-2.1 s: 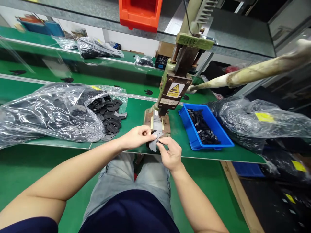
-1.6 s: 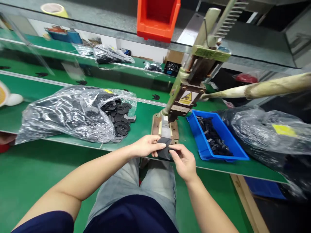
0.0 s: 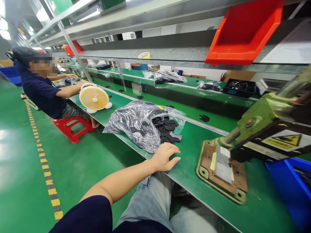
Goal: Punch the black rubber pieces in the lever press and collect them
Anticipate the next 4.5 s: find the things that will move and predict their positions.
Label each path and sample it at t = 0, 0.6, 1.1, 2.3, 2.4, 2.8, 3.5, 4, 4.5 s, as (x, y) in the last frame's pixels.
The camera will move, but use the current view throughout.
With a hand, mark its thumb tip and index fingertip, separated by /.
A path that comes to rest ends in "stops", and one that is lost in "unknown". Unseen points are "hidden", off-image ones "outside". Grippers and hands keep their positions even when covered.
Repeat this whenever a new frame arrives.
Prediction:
thin black rubber strip: hidden outside (234, 203) (226, 165) (226, 166) hidden hidden hidden hidden
curved black rubber piece: hidden hidden hidden hidden hidden hidden (183, 140) (213, 155) (218, 161)
left hand: (180, 160)/(181, 154) (180, 162)/(183, 159) (229, 209)/(234, 200) (217, 163)/(223, 166) (219, 164)/(223, 167) (190, 144)/(189, 140) (184, 144)/(180, 140) (221, 157)/(210, 154) (227, 164)/(217, 160)

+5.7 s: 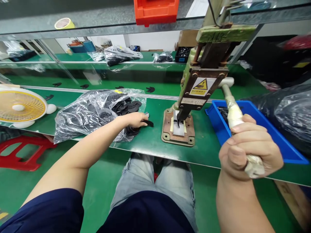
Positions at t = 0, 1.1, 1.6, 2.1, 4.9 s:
taped press lever handle: (235, 116) (236, 117) (237, 117) (303, 64) hidden
curved black rubber piece: (148, 123) (172, 119) (172, 121) (171, 122) hidden
left hand: (147, 125)/(147, 124) (176, 119)/(169, 120) (176, 120)/(168, 120) (176, 119)/(167, 121) (96, 113)/(96, 110)
right hand: (230, 145)/(235, 151) (234, 146)/(236, 152) (239, 143)/(240, 149) (225, 109)/(230, 91) unknown

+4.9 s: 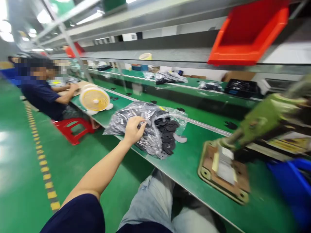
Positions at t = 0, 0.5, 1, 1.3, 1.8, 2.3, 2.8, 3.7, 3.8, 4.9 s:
thin black rubber strip: hidden hidden outside (256, 207) (226, 204) (219, 161) (223, 163) hidden hidden hidden
curved black rubber piece: hidden hidden hidden hidden hidden hidden hidden (182, 141) (186, 146) (217, 158)
left hand: (142, 124)/(142, 121) (183, 164)/(184, 160) (187, 164)/(187, 162) (216, 192)/(222, 183) (223, 210)/(230, 201) (213, 158)/(214, 158) (218, 162)/(220, 164) (179, 142)/(181, 141) (182, 144)/(184, 144) (223, 162)/(211, 156)

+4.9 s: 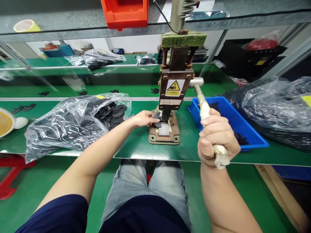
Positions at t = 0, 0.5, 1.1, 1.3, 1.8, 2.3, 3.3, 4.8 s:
taped press lever handle: (206, 111) (205, 112) (205, 111) (203, 109) (202, 110) (200, 111) (197, 110) (196, 59)
thin black rubber strip: hidden hidden (162, 122) (162, 122) (162, 122) (162, 122) (162, 122) (164, 134)
curved black rubber piece: (158, 120) (159, 121) (165, 121) (165, 121) (165, 121) (165, 121) (165, 121) (161, 132)
curved gray-black rubber piece: (126, 120) (126, 120) (126, 120) (126, 120) (129, 117) (141, 130) (151, 119) (141, 140)
left hand: (161, 121)/(154, 121) (165, 122)/(159, 121) (154, 122)/(155, 122) (126, 117)/(127, 114) (130, 119)/(132, 114) (147, 125)/(147, 124) (158, 118)/(153, 121) (156, 133)/(148, 136)
right hand: (200, 138)/(204, 143) (202, 138)/(204, 143) (199, 138)/(204, 142) (199, 137)/(205, 141) (199, 137)/(205, 141) (198, 137)/(205, 142) (199, 139)/(204, 141) (161, 140)/(162, 133)

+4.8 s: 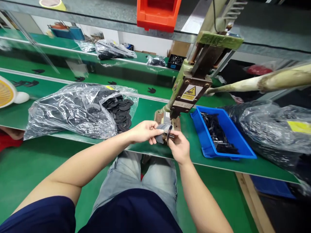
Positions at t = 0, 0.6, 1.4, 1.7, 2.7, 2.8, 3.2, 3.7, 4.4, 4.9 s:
thin black rubber strip: (169, 134) (165, 138) (172, 140) (136, 125) hidden hidden hidden hidden hidden hidden
curved black rubber piece: (166, 131) (163, 135) (170, 135) (132, 124) hidden hidden hidden hidden hidden hidden
curved gray-black rubber piece: (160, 134) (159, 138) (164, 140) (124, 131) hidden hidden hidden hidden hidden hidden
thin black rubber strip: hidden hidden hidden hidden hidden hidden hidden (216, 132) (171, 151) (171, 151)
left hand: (167, 131)/(157, 133) (166, 133)/(158, 133) (167, 139)/(160, 135) (127, 127)/(128, 128) (114, 122)/(115, 118) (129, 133)/(131, 129) (152, 145)/(155, 143) (163, 143)/(166, 140) (170, 154)/(173, 147) (172, 152)/(170, 149)
right hand: (168, 138)/(170, 133) (168, 143)/(167, 138) (169, 145)/(170, 140) (165, 148)/(165, 141) unknown

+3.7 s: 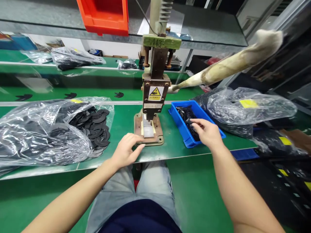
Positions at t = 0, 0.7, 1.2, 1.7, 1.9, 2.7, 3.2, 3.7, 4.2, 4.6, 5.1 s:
taped press lever handle: (214, 73) (214, 73) (214, 73) (210, 74) (202, 88) (186, 114) (184, 113) (184, 114) (183, 114) stops
thin black rubber strip: (190, 122) (150, 151) (150, 151) (147, 124) (148, 123) hidden hidden hidden hidden hidden hidden
curved black rubber piece: hidden hidden hidden hidden hidden hidden (102, 112) (135, 122) (143, 122) stops
left hand: (143, 146)/(145, 142) (150, 156)/(152, 149) (152, 154)/(151, 150) (144, 124)/(145, 124) (145, 124)/(147, 125) (103, 118)/(99, 114) (105, 112)/(105, 111) (139, 124)/(139, 116) (147, 122)/(141, 123) (147, 120)/(140, 122) (148, 122)/(145, 121)
right hand: (192, 125)/(191, 122) (157, 149)/(156, 148) (154, 152)/(152, 148) (277, 56)/(231, 41) (228, 83)/(219, 87) (175, 136)/(182, 134) (177, 135)/(182, 138) (178, 136)/(182, 139) stops

